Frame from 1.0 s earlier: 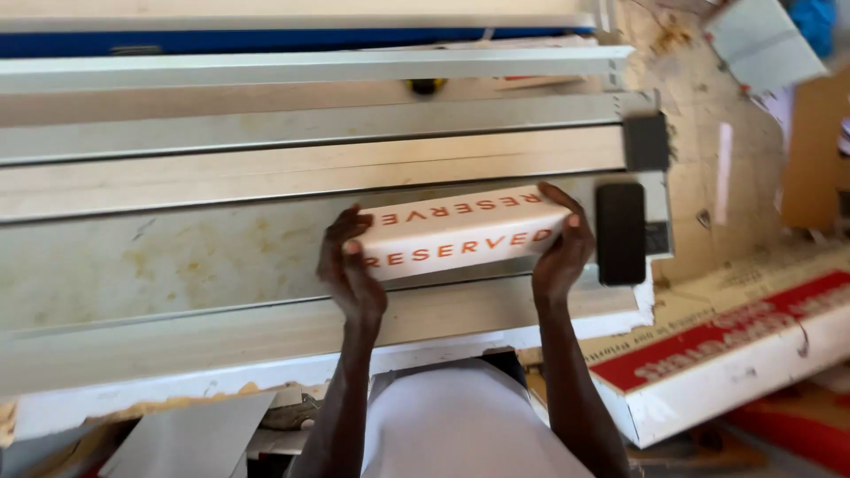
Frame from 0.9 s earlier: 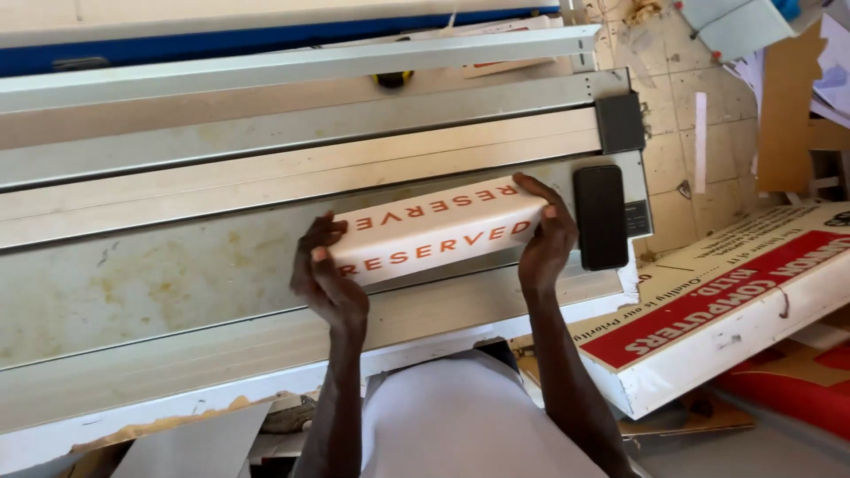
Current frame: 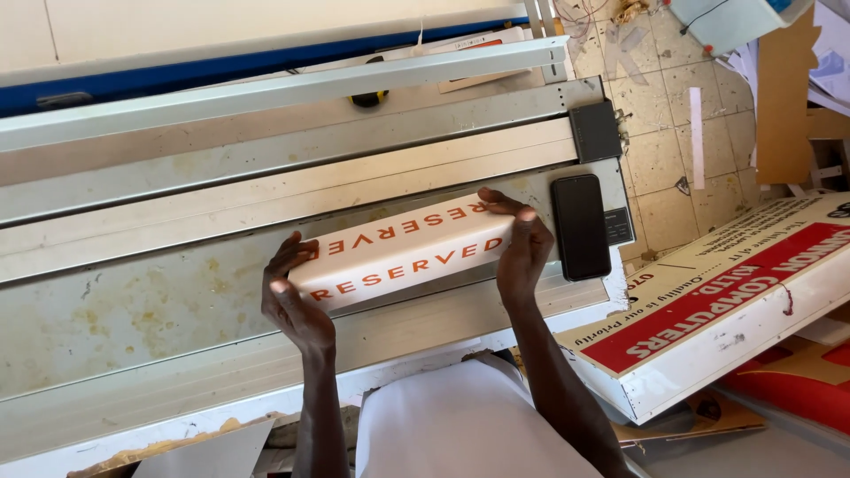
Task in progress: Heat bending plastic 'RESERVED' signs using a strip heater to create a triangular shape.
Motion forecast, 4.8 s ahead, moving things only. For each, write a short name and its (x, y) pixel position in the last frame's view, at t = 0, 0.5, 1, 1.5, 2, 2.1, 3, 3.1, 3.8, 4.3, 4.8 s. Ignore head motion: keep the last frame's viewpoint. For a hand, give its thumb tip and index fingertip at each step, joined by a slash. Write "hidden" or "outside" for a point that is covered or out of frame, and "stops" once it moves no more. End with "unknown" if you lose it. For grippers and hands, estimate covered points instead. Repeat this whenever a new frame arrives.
left hand: (267, 281)/(311, 258) (269, 291)/(306, 239) (287, 321)/(274, 246) (300, 331)/(273, 258) (240, 326)/(249, 220) (254, 314)/(251, 210) (246, 285)/(262, 202) (254, 286)/(270, 202) (258, 297)/(260, 215) (245, 279)/(265, 275) (279, 306)/(280, 264)
right hand: (533, 208)/(486, 210) (517, 226)/(493, 184) (528, 246)/(492, 191) (538, 237)/(496, 180) (572, 216)/(509, 146) (544, 174)/(481, 144) (539, 192)/(476, 144) (538, 195)/(472, 148) (549, 210)/(503, 161) (546, 206)/(535, 224) (540, 227)/(512, 192)

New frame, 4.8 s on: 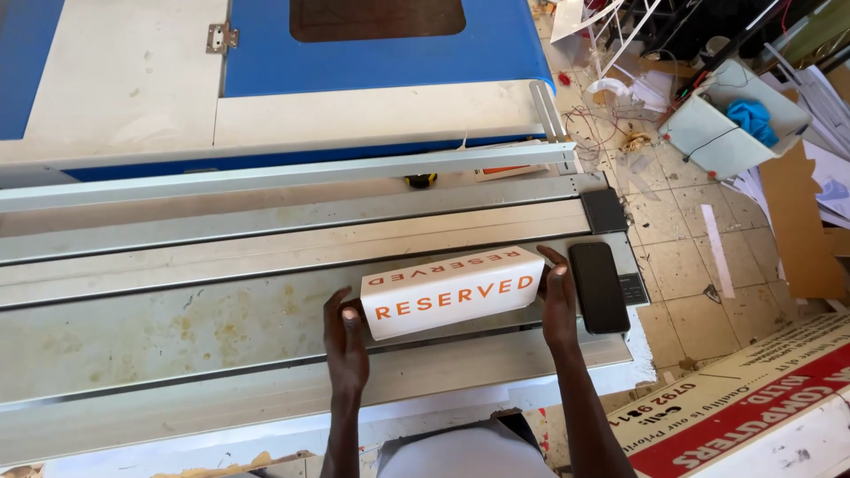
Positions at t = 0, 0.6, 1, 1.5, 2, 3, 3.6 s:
white triangular plastic RESERVED sign: (452, 293) (453, 292) (450, 292) (447, 294) (448, 291) (482, 294) (727, 321)
left hand: (349, 314)/(348, 290) (368, 289)/(372, 272) (363, 301)/(355, 274) (385, 322)/(362, 289) (374, 312)/(340, 281) (410, 292)/(391, 270) (720, 314)/(647, 270)
right hand: (563, 270)/(538, 250) (543, 255)/(521, 239) (548, 264)/(523, 245) (540, 286)/(520, 271) (542, 280)/(543, 249) (597, 284)/(570, 262) outside/(833, 309)

